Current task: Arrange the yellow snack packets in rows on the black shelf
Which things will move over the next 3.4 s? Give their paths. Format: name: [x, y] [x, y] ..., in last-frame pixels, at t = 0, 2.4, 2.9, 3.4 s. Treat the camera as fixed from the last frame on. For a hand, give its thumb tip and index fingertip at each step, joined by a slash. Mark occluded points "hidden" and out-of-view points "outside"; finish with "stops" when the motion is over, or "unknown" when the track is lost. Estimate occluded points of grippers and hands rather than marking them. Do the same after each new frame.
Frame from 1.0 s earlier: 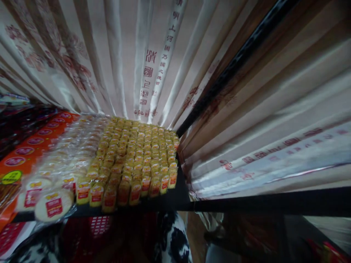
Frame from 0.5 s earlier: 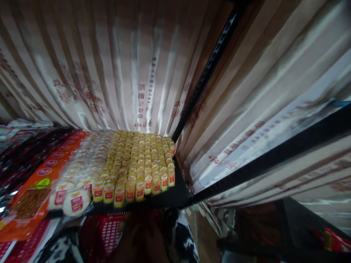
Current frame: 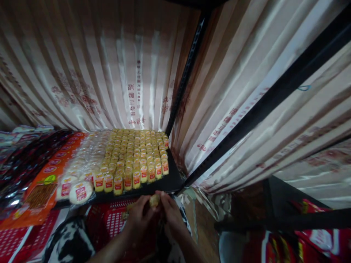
yellow snack packet with red label: [155, 200] [169, 144] stops
left hand: [155, 206]/[155, 201] [170, 142]/[170, 143] [169, 141]/[168, 142] [171, 157]/[177, 158]

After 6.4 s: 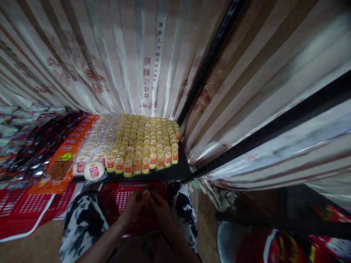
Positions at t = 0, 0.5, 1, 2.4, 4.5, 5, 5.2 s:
yellow snack packet with red label: [146, 195] [165, 174] [187, 141] [180, 135] stops
left hand: [150, 195]/[146, 194] [166, 169]/[164, 168] [187, 138]/[188, 135] [178, 135]/[180, 134] unknown
right hand: [149, 197]/[147, 193] [168, 174]/[166, 167] [190, 146]/[191, 140] [185, 141]/[178, 142] unknown

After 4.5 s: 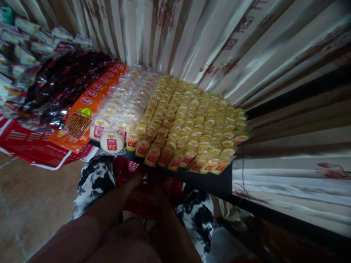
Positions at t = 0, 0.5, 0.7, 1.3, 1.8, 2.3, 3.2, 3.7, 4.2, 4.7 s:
yellow snack packet with red label: hidden hidden hidden [157, 192] [179, 214] [192, 219] [223, 202] [245, 180] [257, 152] [252, 152]

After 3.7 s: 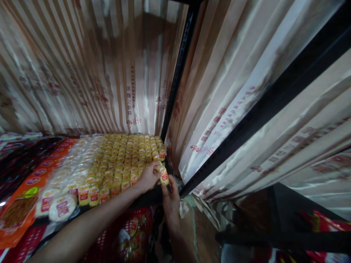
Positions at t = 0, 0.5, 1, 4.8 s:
yellow snack packet with red label: [163, 175] [166, 156] [166, 157] [162, 158]
left hand: [160, 173]/[162, 166] [164, 155]/[165, 149] [164, 155]/[166, 154] [128, 248]/[131, 241]
right hand: [164, 183]/[168, 175] [170, 171]/[171, 162] [166, 167]/[164, 162] [122, 237]/[125, 234]

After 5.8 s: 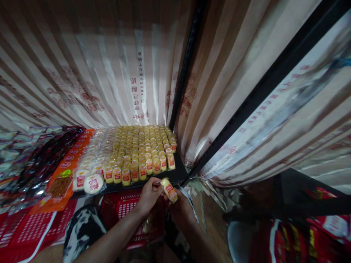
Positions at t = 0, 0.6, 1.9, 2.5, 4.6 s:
yellow snack packet with red label: [169, 190] [169, 178] [178, 146] [176, 148] [174, 150]
left hand: [166, 184]/[161, 183] [169, 182]/[165, 182] [178, 144]/[178, 138] [174, 147]/[176, 144] unknown
right hand: [171, 187]/[166, 190] [172, 181]/[171, 178] [179, 157]/[181, 149] [177, 157]/[177, 150] [149, 194]/[146, 192]

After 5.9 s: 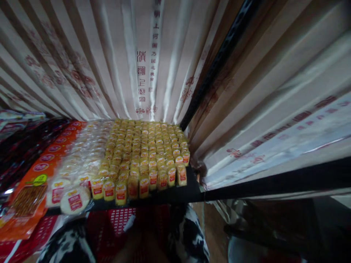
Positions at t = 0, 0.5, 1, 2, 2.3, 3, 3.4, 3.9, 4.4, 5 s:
yellow snack packet with red label: hidden hidden [163, 227] [175, 213] [179, 219] [181, 198] [182, 169] [191, 165] [190, 165] [189, 163]

